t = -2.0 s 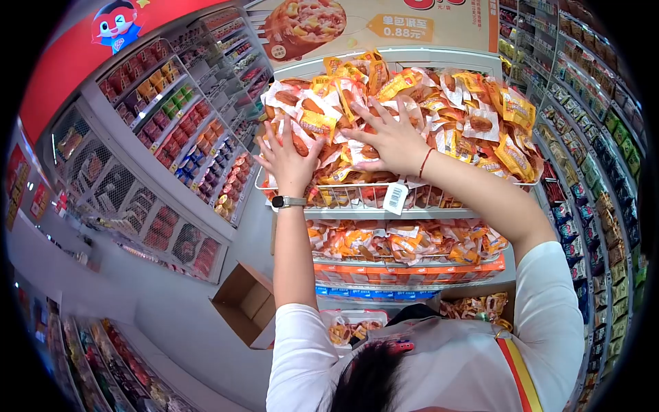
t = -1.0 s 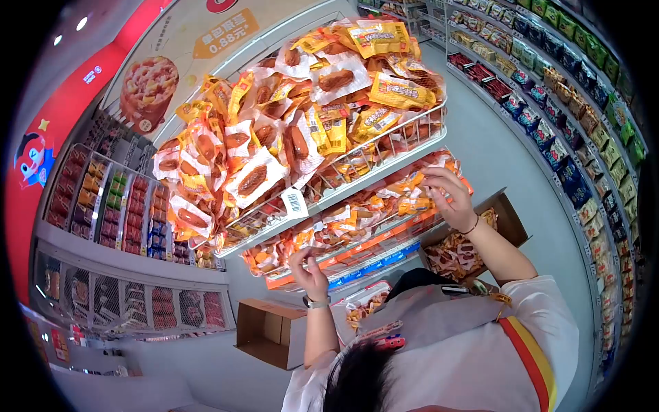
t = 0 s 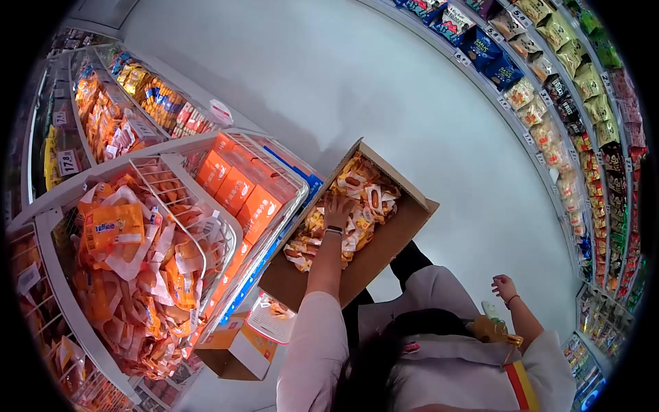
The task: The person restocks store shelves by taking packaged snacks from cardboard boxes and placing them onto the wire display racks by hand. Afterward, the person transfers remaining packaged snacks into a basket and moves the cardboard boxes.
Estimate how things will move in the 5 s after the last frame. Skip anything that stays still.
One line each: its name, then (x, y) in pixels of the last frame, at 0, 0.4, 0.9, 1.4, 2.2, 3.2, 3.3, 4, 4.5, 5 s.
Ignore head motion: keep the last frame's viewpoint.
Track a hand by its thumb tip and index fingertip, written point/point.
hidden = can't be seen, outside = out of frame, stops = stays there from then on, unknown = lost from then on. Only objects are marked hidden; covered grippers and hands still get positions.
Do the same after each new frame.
left hand: (345, 219)/(350, 200) (336, 224)/(337, 221) unknown
right hand: (494, 280)/(492, 279) (487, 282)/(484, 279) (405, 267)/(394, 264) (418, 233)/(414, 225) unknown

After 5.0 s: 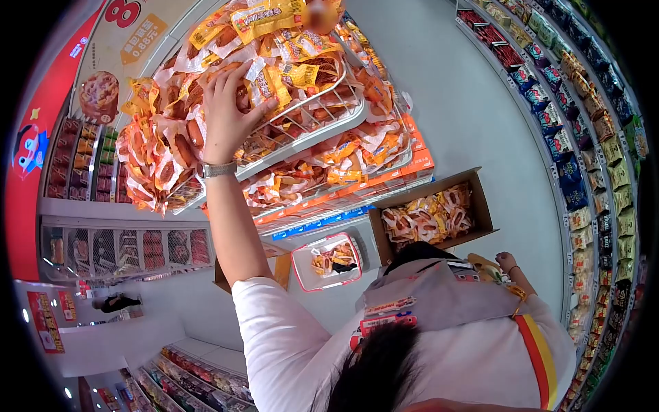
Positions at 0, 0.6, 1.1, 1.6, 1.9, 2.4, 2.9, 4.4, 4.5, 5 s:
net bundle of yellow sausage packets: hidden hidden hidden hidden hidden (406, 224) (398, 208) hidden hidden hidden
left hand: (274, 100)/(250, 66) (275, 102)/(255, 81) (270, 99)/(252, 72) (414, 213)/(417, 204) (407, 237)/(413, 223) (409, 221)/(413, 219) (378, 207)/(373, 190) (414, 223)/(415, 215) (416, 239)/(412, 229) (430, 225)/(426, 226)
right hand: (496, 261)/(496, 259) (492, 246)/(492, 245) (486, 244)/(487, 241) (484, 269)/(482, 270) (472, 282)/(478, 276) (471, 284)/(477, 279) (465, 235)/(463, 230) (452, 287)/(457, 273) (453, 294)/(460, 275) (496, 290)/(494, 292)

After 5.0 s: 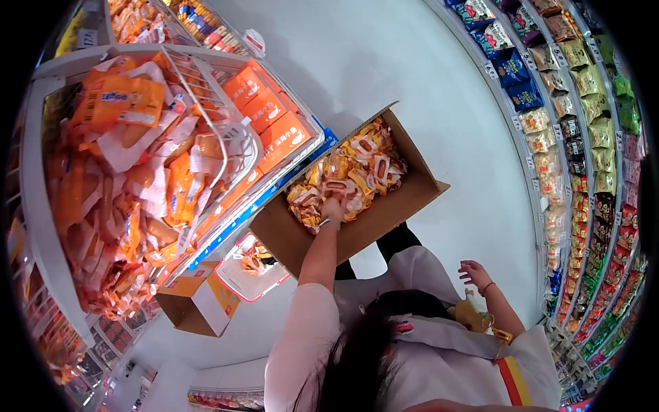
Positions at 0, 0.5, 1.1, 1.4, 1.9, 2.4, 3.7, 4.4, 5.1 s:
net bundle of yellow sausage packets: (337, 193) outside hidden hidden hidden hidden hidden hidden hidden
left hand: (344, 199)/(340, 201) outside unknown
right hand: (462, 264)/(461, 262) outside/(201, 402) unknown

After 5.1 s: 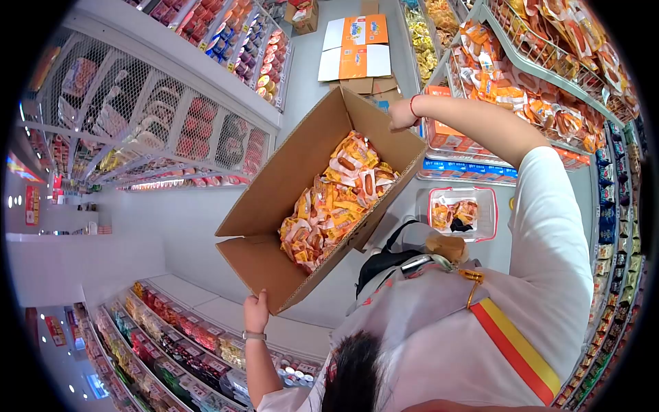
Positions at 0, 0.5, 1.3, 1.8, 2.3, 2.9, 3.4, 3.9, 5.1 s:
empty orange and white cardboard box: (340, 195) (340, 195) (340, 195) (344, 197) (326, 204) (298, 203) stops
white shopping basket with red rim: (461, 214) (461, 214) (461, 214) (463, 232) (465, 233) (425, 231) (365, 227) (383, 210) (382, 210)
net bundle of yellow sausage packets: (453, 214) (453, 214) (453, 214) (453, 214) (453, 214) (453, 214) (453, 214) (453, 214) (380, 198)
black cloth glove: (459, 225) (459, 225) (459, 225) (459, 225) (459, 225) (459, 225) (373, 180) (342, 211) (329, 195)
left hand: (265, 291)/(266, 306) (299, 186)/(306, 204) (384, 176)/(387, 180) (380, 241)/(374, 229) (341, 243)/(336, 244) (392, 193)/(394, 187) (381, 193)/(375, 189) (323, 195)/(326, 196) (376, 195)/(370, 184)
right hand: (394, 128)/(406, 126) (363, 34)/(371, 31) (387, 118)/(387, 121) (439, 221)/(447, 224) (433, 230)/(436, 229) (436, 240)/(433, 239) (382, 247)/(385, 249) (378, 232)/(381, 234) (389, 253)/(392, 256)

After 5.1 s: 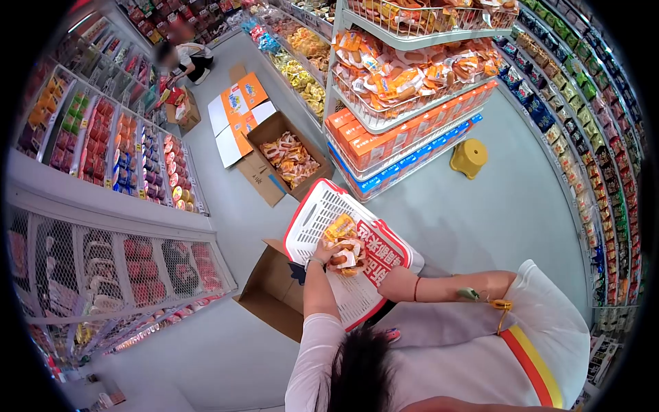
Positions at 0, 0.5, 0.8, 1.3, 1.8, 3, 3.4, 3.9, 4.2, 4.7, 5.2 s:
white shopping basket with red rim: (350, 252) (330, 232) (285, 183) (224, 126) (208, 104) (226, 98) (235, 101) (288, 163) (326, 197) (356, 214) (329, 188)
net bundle of yellow sausage packets: (344, 245) (330, 237) (315, 224) (260, 190) (188, 174) (159, 88) (170, 93) (186, 96) (199, 101) (215, 105) (218, 109)
black cloth glove: (298, 272) (285, 259) (278, 245) (219, 204) (188, 192) (159, 114) (173, 119) (186, 121) (198, 127) (210, 133) (216, 143)
left hand: (340, 246)/(327, 239) (341, 250)/(322, 241) (312, 222)/(307, 225) (231, 182)/(234, 185) (158, 168)/(163, 171) (143, 90)/(144, 93) (157, 94)/(161, 95) (174, 97)/(178, 98) (187, 103)/(190, 104) (200, 111)/(201, 113) (203, 120)/(205, 124)
right hand: (390, 291)/(393, 291) (371, 265)/(373, 266) (331, 216)/(335, 217) (274, 158)/(277, 160) (242, 134)/(246, 137) (247, 131)/(246, 130) (246, 87)/(244, 87) (312, 158)/(319, 152) (354, 222)/(371, 228) (353, 240)/(362, 247) (335, 224)/(344, 233)

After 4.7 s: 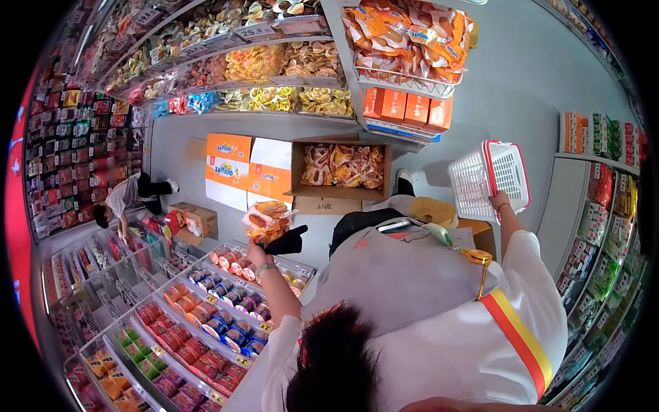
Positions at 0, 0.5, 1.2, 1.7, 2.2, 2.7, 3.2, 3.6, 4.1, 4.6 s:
white shopping basket with red rim: (488, 182) (457, 181) (414, 219) (399, 229) (398, 231) (392, 235) (395, 236) (393, 234) (400, 234) (427, 226)
net bundle of yellow sausage packets: (269, 221) (272, 224) (225, 260) (176, 281) (155, 291) (149, 290) (156, 277) (146, 271) stops
black cloth glove: (286, 241) (305, 242) (263, 258) (218, 260) (193, 263) (188, 267) (190, 261) (213, 231) (281, 270) (277, 248)
left hand: (250, 236)/(255, 236) (266, 240)/(272, 240) (241, 246)/(245, 247) (193, 250)/(197, 250) (168, 249)/(173, 250) (163, 252)/(168, 253) (167, 249)/(168, 250) (203, 215)/(195, 207) (278, 252)/(279, 256) (284, 251)/(284, 252)
right hand: (488, 198)/(495, 196) (470, 200)/(479, 199) (423, 241)/(435, 235) (394, 249)/(408, 241) (402, 251)/(415, 245) (397, 256)/(410, 252) (396, 257)/(409, 252) (396, 258)/(409, 253) (401, 260)/(413, 254) (424, 255)/(432, 250)

